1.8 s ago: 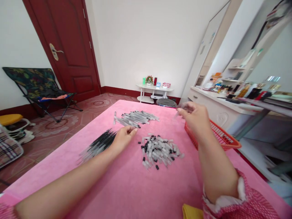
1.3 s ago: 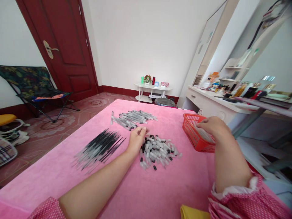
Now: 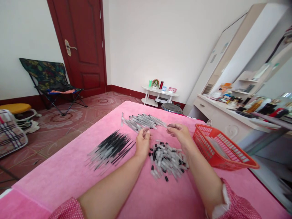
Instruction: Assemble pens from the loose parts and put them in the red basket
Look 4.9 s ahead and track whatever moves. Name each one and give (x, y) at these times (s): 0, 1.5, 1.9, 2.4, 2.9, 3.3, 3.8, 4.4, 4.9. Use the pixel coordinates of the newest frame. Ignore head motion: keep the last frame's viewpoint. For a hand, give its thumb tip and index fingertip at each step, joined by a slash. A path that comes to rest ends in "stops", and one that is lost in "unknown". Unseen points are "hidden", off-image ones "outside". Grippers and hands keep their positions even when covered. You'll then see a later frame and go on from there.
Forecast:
translucent pen barrel: (167, 127) (168, 132) (169, 132) (169, 132) (170, 131) (170, 130) (178, 128) (183, 126) (185, 124)
left hand: (150, 131)/(150, 129) (154, 132)/(154, 142) (157, 133)/(157, 141) (156, 133)/(157, 145) (156, 132)/(158, 144) (158, 134)/(157, 145) (155, 133)/(158, 138) (140, 138)/(137, 144) (143, 143)/(140, 143)
right hand: (167, 129)/(167, 127) (162, 132)/(162, 133) (163, 132)/(163, 133) (163, 132)/(164, 134) (165, 131)/(165, 131) (165, 131)/(165, 131) (174, 127)/(173, 130) (179, 124)/(178, 127) (178, 125)/(178, 127)

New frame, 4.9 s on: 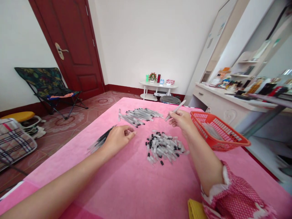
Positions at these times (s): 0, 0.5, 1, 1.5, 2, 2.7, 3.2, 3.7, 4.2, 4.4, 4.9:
translucent pen barrel: (176, 111) (208, 116) hidden hidden hidden hidden hidden hidden hidden hidden hidden
translucent pen barrel: (120, 114) (120, 114) (120, 112) (126, 101) (178, 120) (157, 128) (154, 130) (155, 129) stops
left hand: (137, 133)/(135, 133) (158, 130)/(160, 128) (122, 118)/(118, 115) (126, 109)/(125, 108) (161, 124)/(161, 121) (153, 125)/(155, 125) (150, 123)/(151, 127) (151, 123)/(150, 129) (152, 124)/(150, 133) (154, 126)/(150, 132) (152, 125)/(149, 136)
right hand: (168, 112)/(170, 115) (203, 123)/(208, 125) (189, 116)/(190, 118) (174, 117)/(173, 118) (173, 108)/(168, 114) (157, 129)/(163, 137) (155, 131)/(159, 136) (156, 130)/(160, 136) (156, 132)/(158, 131) stops

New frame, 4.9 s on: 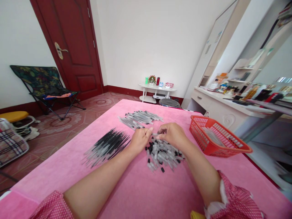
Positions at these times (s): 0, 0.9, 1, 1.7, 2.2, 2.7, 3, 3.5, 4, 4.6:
translucent pen barrel: (158, 134) (160, 135) (159, 135) (161, 133) (168, 127) (164, 133) (171, 129) (173, 128) (189, 116) (167, 123)
black ink refill: hidden hidden hidden hidden hidden hidden (160, 131) (117, 135) hidden hidden
left hand: (153, 129)/(149, 141) (154, 129)/(151, 143) (154, 129)/(150, 143) (156, 132)/(151, 142) (160, 135)/(158, 143) (159, 134)/(157, 133) (152, 131)/(151, 137) (108, 143)/(109, 144) (125, 147)/(116, 153) (169, 136)/(166, 131)
right hand: (157, 137)/(159, 135) (159, 137)/(161, 134) (159, 137)/(161, 134) (159, 135)/(161, 134) (165, 129)/(168, 126) (162, 134)/(164, 132) (166, 133)/(167, 130) (168, 123)/(170, 123) (187, 111)/(187, 108) (167, 116)/(168, 118)

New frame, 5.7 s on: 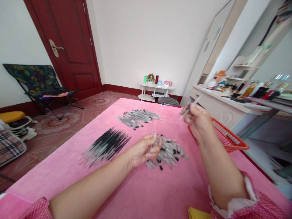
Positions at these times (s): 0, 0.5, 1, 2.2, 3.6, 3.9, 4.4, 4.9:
translucent pen barrel: (192, 106) (200, 117) (207, 124) hidden hidden hidden hidden hidden
left hand: (158, 134)/(159, 145) (147, 127)/(152, 133) (157, 141)/(157, 134) (159, 132)/(158, 126) (155, 123)/(153, 125) (153, 126)/(151, 134) (153, 125)/(150, 130) (152, 123)/(149, 134)

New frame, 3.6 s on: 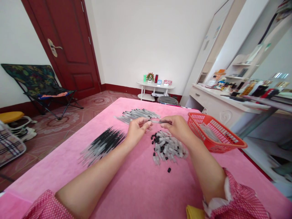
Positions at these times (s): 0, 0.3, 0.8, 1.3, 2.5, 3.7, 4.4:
translucent pen barrel: (157, 122) (158, 124) (157, 126) (157, 126) (158, 126) (169, 124) (168, 117)
left hand: (153, 122)/(152, 124) (152, 125)/(149, 133) (151, 124)/(149, 129) (150, 122)/(147, 133) (148, 122)/(145, 132) (143, 122)/(143, 126) (92, 149)/(81, 154)
right hand: (162, 125)/(158, 123) (162, 126)/(158, 127) (161, 127)/(158, 125) (160, 127)/(158, 125) (161, 126)/(159, 124) (166, 125)/(164, 125) (167, 112)/(168, 114)

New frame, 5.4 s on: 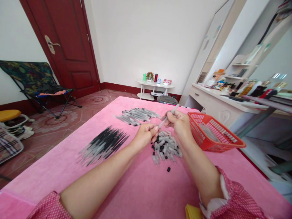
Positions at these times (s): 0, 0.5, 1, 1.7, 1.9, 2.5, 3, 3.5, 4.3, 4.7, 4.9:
translucent pen barrel: (168, 117) (168, 114) (169, 115) (186, 109) (223, 104) (209, 117) hidden hidden hidden hidden hidden
left hand: (161, 126)/(159, 134) (159, 122)/(159, 129) (161, 126)/(155, 136) (168, 133)/(165, 144) (162, 129)/(163, 139) (155, 133)/(155, 138) (155, 134)/(156, 138) stops
right hand: (166, 112)/(166, 115) (168, 109)/(167, 112) (171, 106)/(169, 111) (188, 99)/(185, 107) (221, 96)/(217, 101) (205, 120)/(208, 125) (205, 125)/(206, 126) (203, 123)/(209, 127) (208, 131)/(208, 130) unknown

